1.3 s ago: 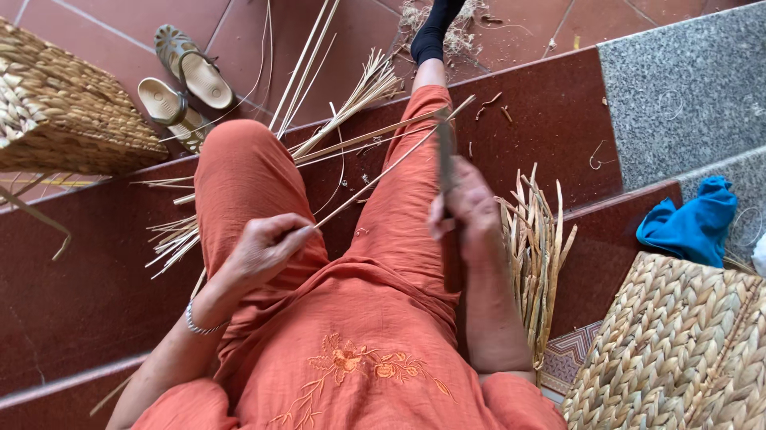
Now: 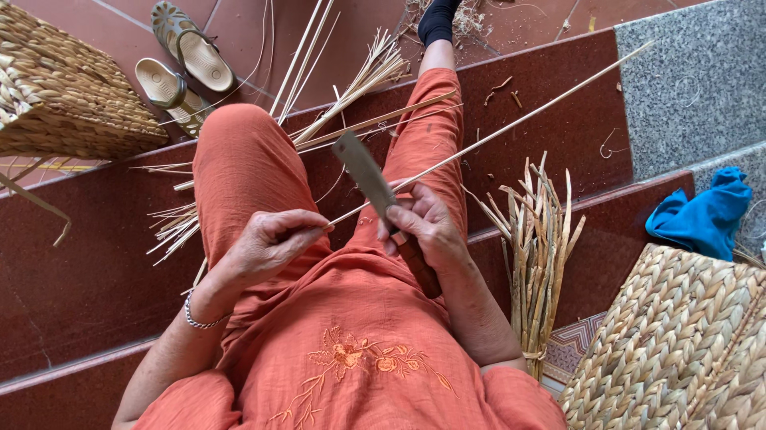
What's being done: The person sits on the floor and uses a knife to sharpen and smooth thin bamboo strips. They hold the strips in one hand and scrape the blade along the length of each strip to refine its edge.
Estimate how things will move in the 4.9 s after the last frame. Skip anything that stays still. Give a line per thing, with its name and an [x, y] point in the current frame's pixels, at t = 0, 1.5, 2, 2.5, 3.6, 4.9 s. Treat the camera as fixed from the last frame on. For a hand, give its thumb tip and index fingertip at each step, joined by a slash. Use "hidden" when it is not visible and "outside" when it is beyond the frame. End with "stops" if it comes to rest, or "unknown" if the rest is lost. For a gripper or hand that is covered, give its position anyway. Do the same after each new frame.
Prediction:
cleaver knife with wooden handle: [388, 213] [384, 213] [448, 182] [443, 194] [379, 219] [390, 208]
long thin bamboo strip: [419, 176] [292, 236] [275, 251] [305, 219] [413, 170] [395, 181]
left hand: [318, 234]/[325, 227] [316, 236]/[317, 228] [306, 245]/[310, 240] [313, 219]/[321, 218] [323, 225]/[330, 220] [318, 232]/[323, 226]
right hand: [394, 208]/[388, 191] [391, 210]/[387, 194] [455, 180]/[453, 172] [446, 182]/[438, 161] [380, 213]/[370, 194] [393, 206]/[388, 189]

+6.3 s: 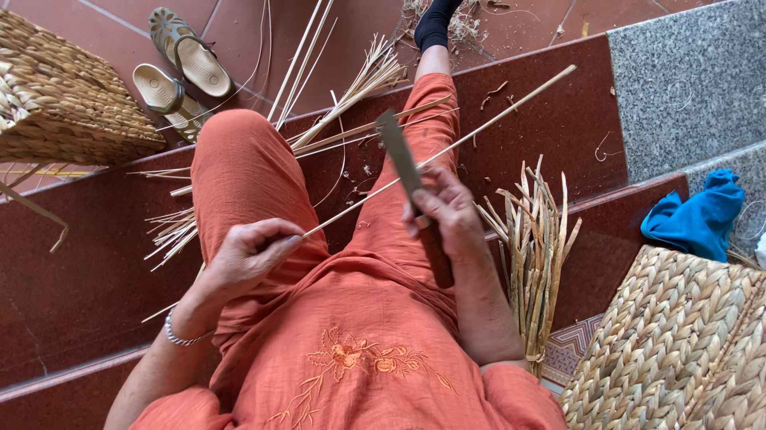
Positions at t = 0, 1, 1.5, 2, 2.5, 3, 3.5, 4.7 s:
cleaver knife with wooden handle: [415, 198] [379, 216] [399, 204] [452, 181] [362, 220] [463, 174] [396, 204] [393, 209]
long thin bamboo strip: [359, 203] [327, 225] [300, 243] [271, 256] [269, 247] [232, 260] [294, 234] [346, 210]
left hand: [300, 243]/[308, 236] [322, 237]/[329, 228] [296, 256]/[303, 246] [290, 252]/[298, 242] [312, 229]/[317, 219] [294, 234]/[302, 225] [306, 223]/[313, 216] [303, 241]/[309, 237]
right hand: [418, 192]/[412, 174] [386, 210]/[380, 194] [407, 199]/[404, 182] [453, 173]/[451, 161] [370, 213]/[360, 198] [468, 159]/[452, 147] [399, 194]/[387, 173] [396, 203]/[389, 184]

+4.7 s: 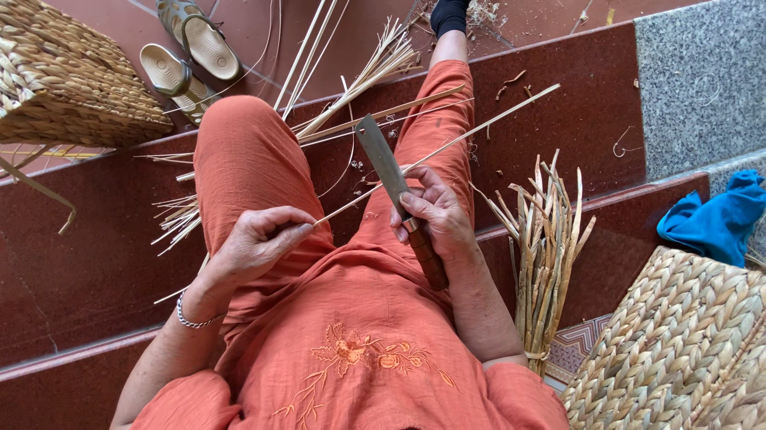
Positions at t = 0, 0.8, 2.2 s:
cleaver knife with wooden handle: [402, 202] [423, 187] [384, 207]
long thin bamboo strip: [353, 202] [322, 219] [297, 235]
left hand: [308, 231]/[315, 228] [274, 248]/[283, 239] [325, 229]/[330, 216]
right hand: [405, 196]/[398, 176] [426, 181]/[423, 161] [390, 201]/[383, 185]

